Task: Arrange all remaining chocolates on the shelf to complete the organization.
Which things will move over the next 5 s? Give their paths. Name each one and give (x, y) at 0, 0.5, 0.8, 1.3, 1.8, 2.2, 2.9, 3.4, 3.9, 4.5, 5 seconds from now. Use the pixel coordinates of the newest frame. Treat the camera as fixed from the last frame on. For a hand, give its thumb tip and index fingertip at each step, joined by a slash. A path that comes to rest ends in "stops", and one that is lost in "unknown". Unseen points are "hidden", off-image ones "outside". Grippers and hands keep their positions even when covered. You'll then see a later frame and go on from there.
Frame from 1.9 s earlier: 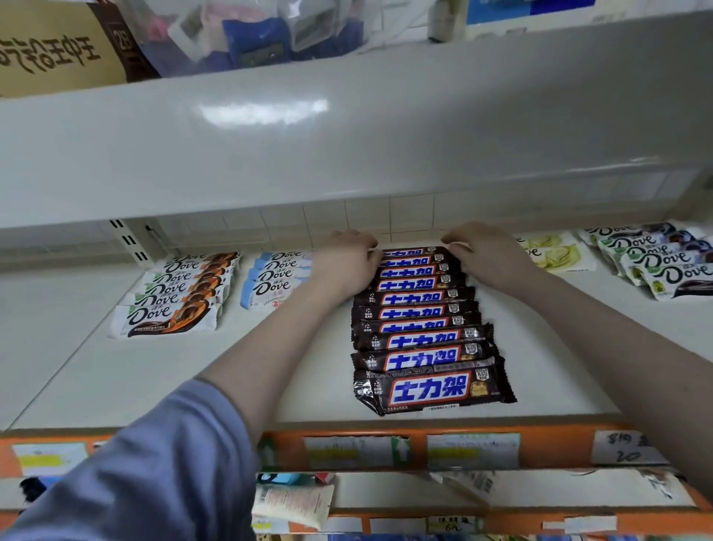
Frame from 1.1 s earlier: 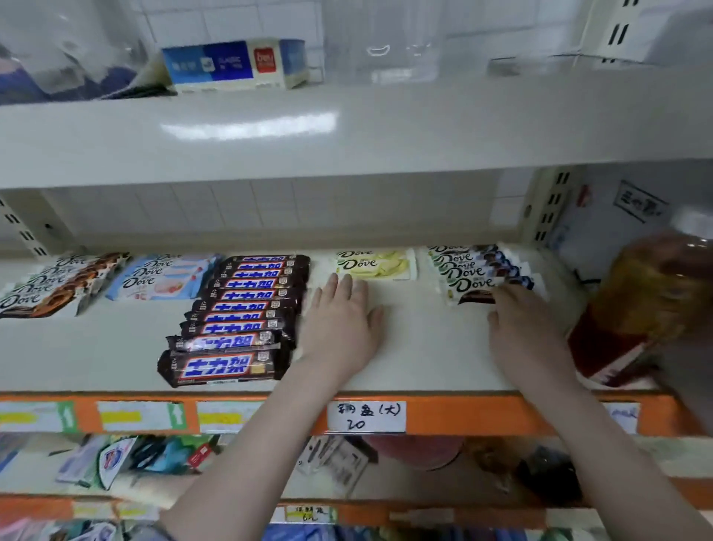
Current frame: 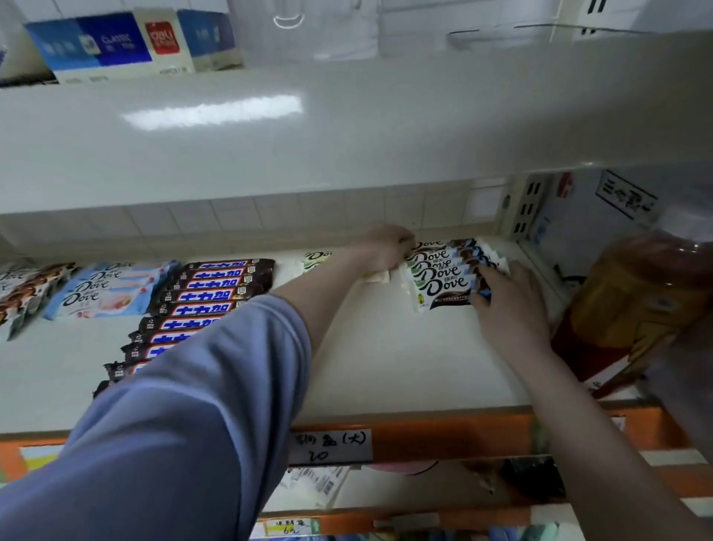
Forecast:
stack of white and dark blue Dove bars: (449, 272) (449, 270) (448, 271) (450, 273) (448, 269) (444, 268) (486, 263) stops
yellow Dove bars: (319, 262) (319, 262) (319, 262) (319, 262) (319, 262) (319, 262) (342, 268) (342, 269) (343, 272) (348, 262) (335, 261)
left hand: (412, 239)/(405, 251) (416, 244)/(420, 244) (422, 244)/(432, 242) (419, 246)/(419, 240) (423, 297)/(417, 249) (418, 287)/(404, 243) (317, 285)/(312, 261) (316, 286)/(312, 265) (318, 295)/(313, 271) (321, 276)/(317, 255) (276, 267)/(263, 257)
right hand: (477, 288)/(484, 260) (467, 293)/(480, 265) (462, 292)/(474, 263) (458, 289)/(491, 260) (455, 283)/(468, 261) (455, 279)/(482, 247) (369, 278)/(369, 258) (370, 283)/(371, 262) (366, 289)/(370, 262) (369, 269)/(371, 248) (356, 270)/(361, 258)

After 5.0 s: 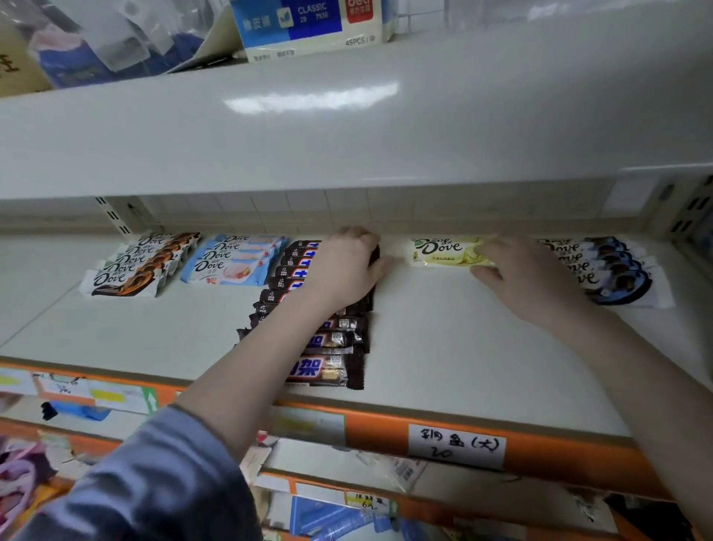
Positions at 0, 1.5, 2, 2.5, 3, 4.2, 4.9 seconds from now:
stack of white and orange-brown Dove bars: (143, 263) (143, 263) (143, 263) (143, 263) (143, 263) (157, 266) (176, 266)
left hand: (390, 253)/(373, 241) (269, 329)/(271, 290) (246, 319)/(247, 289) (172, 302)/(175, 270) (152, 287)/(157, 253) (110, 291)/(122, 250) (113, 290)/(121, 252)
right hand: (474, 262)/(478, 250) (311, 352)/(333, 299) (295, 347)/(309, 301) (217, 303)/(234, 276) (209, 273)/(221, 262) (153, 247)/(168, 238) (173, 232)/(186, 238)

